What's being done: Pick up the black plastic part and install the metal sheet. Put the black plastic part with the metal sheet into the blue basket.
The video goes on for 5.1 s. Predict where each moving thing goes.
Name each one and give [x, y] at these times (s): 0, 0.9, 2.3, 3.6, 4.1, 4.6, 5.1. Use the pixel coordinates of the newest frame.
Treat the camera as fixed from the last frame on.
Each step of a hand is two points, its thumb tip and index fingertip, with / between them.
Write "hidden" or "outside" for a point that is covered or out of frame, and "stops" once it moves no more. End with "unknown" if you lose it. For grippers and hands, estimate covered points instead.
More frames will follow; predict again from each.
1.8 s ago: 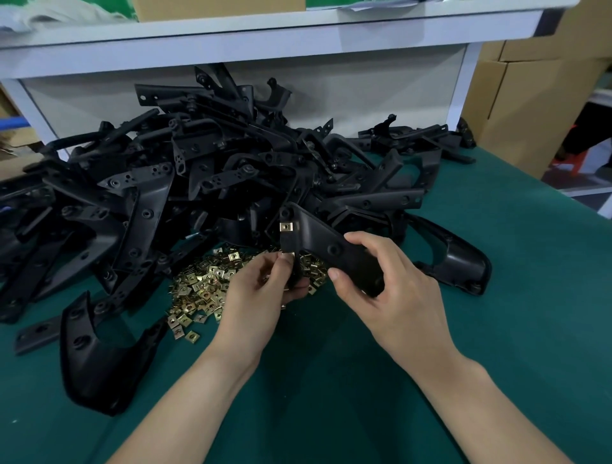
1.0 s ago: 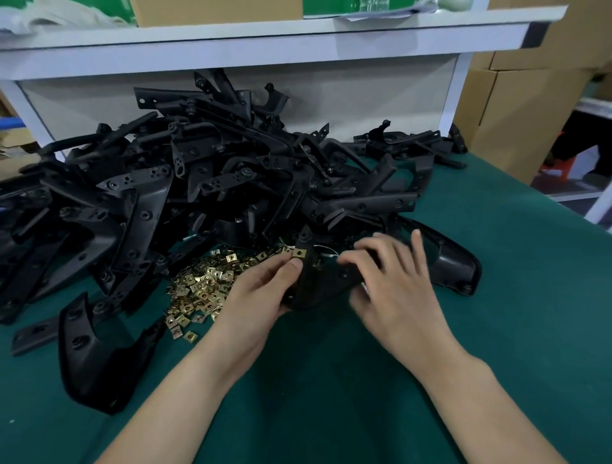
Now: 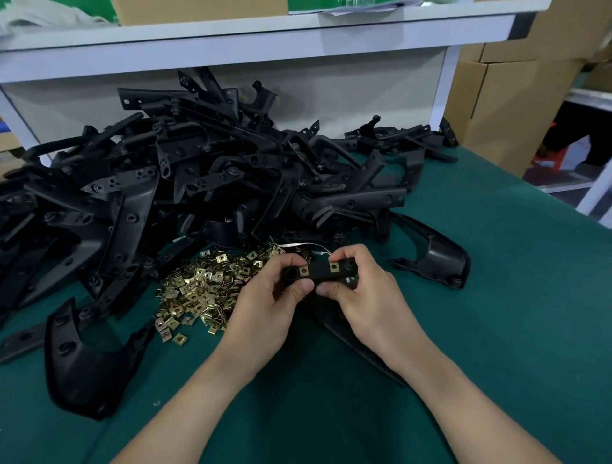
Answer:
black plastic bracket with metal clips: [323, 292] [345, 320] [522, 370] hidden hidden hidden hidden
black plastic bracket: [285, 189] [285, 189] [285, 189] [285, 189] [279, 165] [265, 209] [317, 234]
left hand: [309, 280]/[309, 263] [322, 280]/[340, 267] [543, 375]/[583, 358] [261, 239]/[252, 218] [234, 211]/[241, 212] [320, 296]/[324, 300] [354, 322]/[373, 340]
right hand: [318, 284]/[331, 266] [367, 277]/[358, 279] [564, 339]/[528, 320] [326, 249]/[309, 247] [326, 248]/[309, 246] [336, 219]/[308, 220] [320, 228]/[301, 230]

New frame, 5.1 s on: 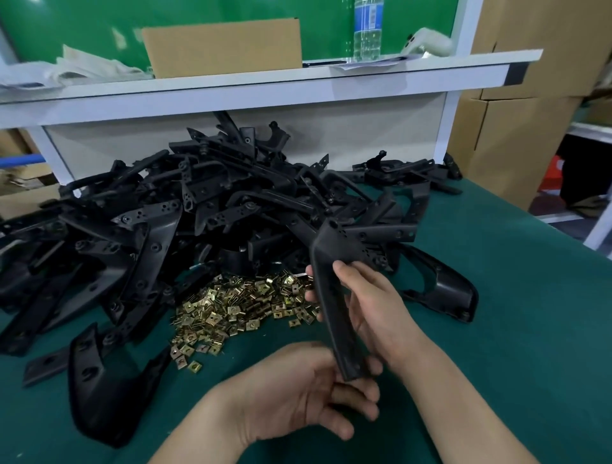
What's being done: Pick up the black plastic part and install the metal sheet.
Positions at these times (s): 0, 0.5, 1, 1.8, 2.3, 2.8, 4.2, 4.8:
black plastic bracket: [330, 268] [321, 267] [308, 264] [371, 275] [391, 285] hidden [370, 271] [370, 270]
left hand: [365, 354]/[384, 373] [262, 273]/[285, 277] [257, 261]/[266, 299] [309, 298]/[314, 317] [288, 313]/[282, 304] [287, 311]/[283, 305] [321, 295]/[326, 294] [314, 288]/[320, 293]
right hand: [331, 261]/[314, 263] [320, 277]/[307, 277] [342, 268]/[317, 264] [347, 259]/[350, 278] [365, 259]/[357, 272] unknown

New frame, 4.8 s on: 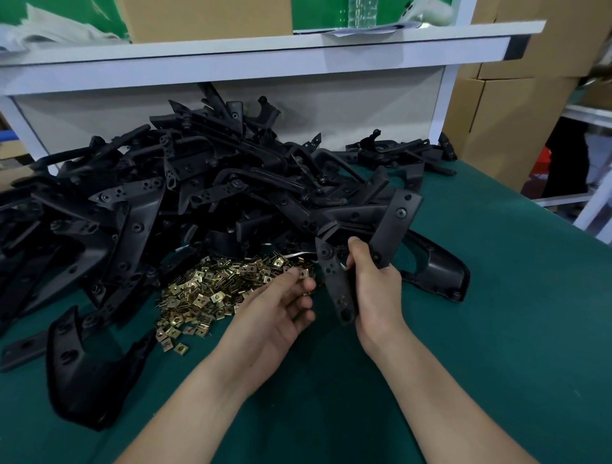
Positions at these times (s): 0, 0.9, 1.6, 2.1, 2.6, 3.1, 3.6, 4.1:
black plastic bracket: [361, 251] [361, 251] [350, 254] [325, 287] [341, 312] stops
small brass metal clip: [304, 274] [314, 273] [309, 268] [315, 280] [321, 291] [318, 303] [322, 307] [320, 302]
left hand: [303, 268]/[309, 273] [314, 282]/[320, 267] [308, 272]/[310, 270] [313, 277]/[313, 279] [320, 288]/[327, 293] [315, 301]/[315, 306] [318, 305]/[319, 310] [312, 302]/[329, 299]
right hand: [348, 236]/[349, 270] [348, 237]/[348, 268] [336, 236]/[340, 242] [363, 235]/[367, 202] [327, 250]/[343, 297] [328, 250]/[345, 299] [328, 252]/[341, 301] [341, 252]/[337, 292]

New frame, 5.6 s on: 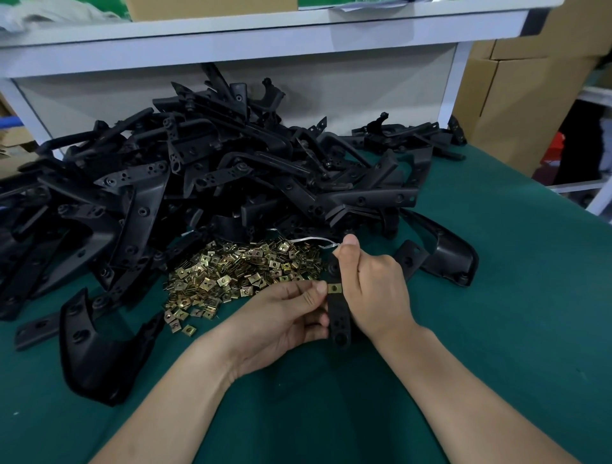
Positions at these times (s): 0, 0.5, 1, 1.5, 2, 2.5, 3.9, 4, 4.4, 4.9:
black plastic bracket: [342, 295] [342, 292] [340, 295] [347, 286] [347, 284] [353, 277] stops
small brass metal clip: [335, 288] [337, 283] [334, 288] [342, 278] [343, 276] [350, 269] stops
small brass metal clip: hidden hidden hidden hidden hidden hidden [278, 252] [306, 265] [331, 282] [326, 278]
left hand: [330, 286]/[343, 299] [314, 272]/[335, 278] [330, 285]/[339, 294] [284, 254]/[284, 256] [273, 269]/[266, 266] [281, 255]/[286, 252] [268, 249]/[282, 243] [301, 262]/[312, 257] [322, 278]/[338, 272] [321, 277]/[337, 272]
right hand: [350, 237]/[341, 269] [353, 231]/[330, 258] [346, 235]/[345, 280] [352, 228]/[363, 275] [351, 226]/[364, 275] [362, 221]/[375, 269] [361, 223]/[372, 271] [365, 221]/[374, 269] stops

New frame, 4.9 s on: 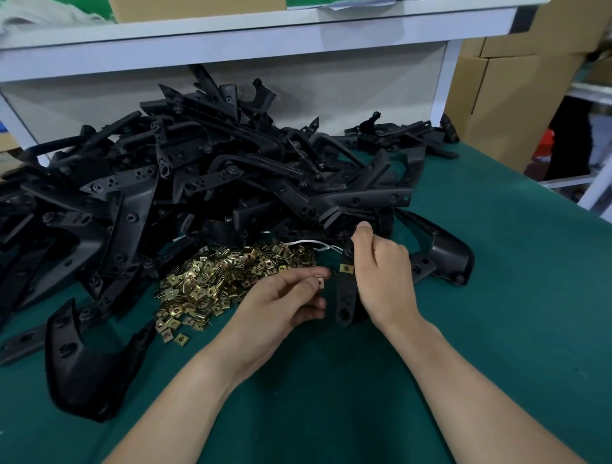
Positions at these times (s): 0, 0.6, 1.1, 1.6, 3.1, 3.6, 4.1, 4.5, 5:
small brass metal clip: [320, 282] [324, 286] [332, 292] [335, 296] [339, 301] [338, 300] [340, 302] [340, 304] [342, 310]
left hand: [316, 281]/[332, 275] [318, 289]/[335, 275] [325, 290]/[340, 286] [327, 296]/[339, 294] [329, 292]/[338, 310] [328, 295]/[341, 315] [329, 295]/[340, 317] [333, 297]/[343, 317] [334, 302]/[344, 321]
right hand: [361, 222]/[367, 272] [361, 223]/[366, 272] [361, 222]/[367, 271] [362, 222]/[368, 271] [359, 223]/[365, 272] [358, 223]/[367, 271] [358, 221]/[367, 271] [358, 222]/[359, 275] [361, 222]/[355, 269]

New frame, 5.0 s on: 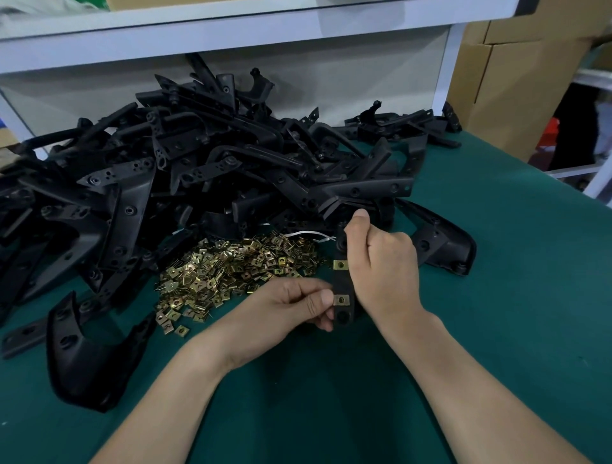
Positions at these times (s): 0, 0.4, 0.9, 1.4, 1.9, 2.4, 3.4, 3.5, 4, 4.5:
black plastic bracket: [344, 276] [345, 275] [346, 274] [346, 276] [346, 274] [346, 274] [344, 275] [339, 279] [322, 277] [281, 287]
small brass metal clip: [340, 265] [341, 265] [343, 262] [342, 265] [343, 262] [343, 262] [341, 262] [335, 267] [312, 264] [268, 323]
small brass metal clip: [341, 300] [343, 300] [343, 298] [344, 300] [342, 297] [342, 297] [339, 297] [335, 303] [319, 297] [307, 329]
left hand: [334, 293]/[344, 311] [333, 294]/[339, 313] [328, 282]/[343, 301] [338, 293]/[343, 308] [325, 280]/[338, 302] [332, 292]/[343, 305] [323, 275]/[341, 294] [324, 274]/[340, 289] [308, 262]/[313, 279] [266, 326]/[277, 324]
right hand: [360, 211]/[355, 259] [365, 211]/[351, 251] [366, 209]/[356, 255] [363, 211]/[353, 256] [361, 210]/[366, 263] [364, 210]/[364, 263] [361, 212]/[364, 264] [352, 215]/[356, 267] [366, 225]/[344, 220] [306, 345]/[308, 291]

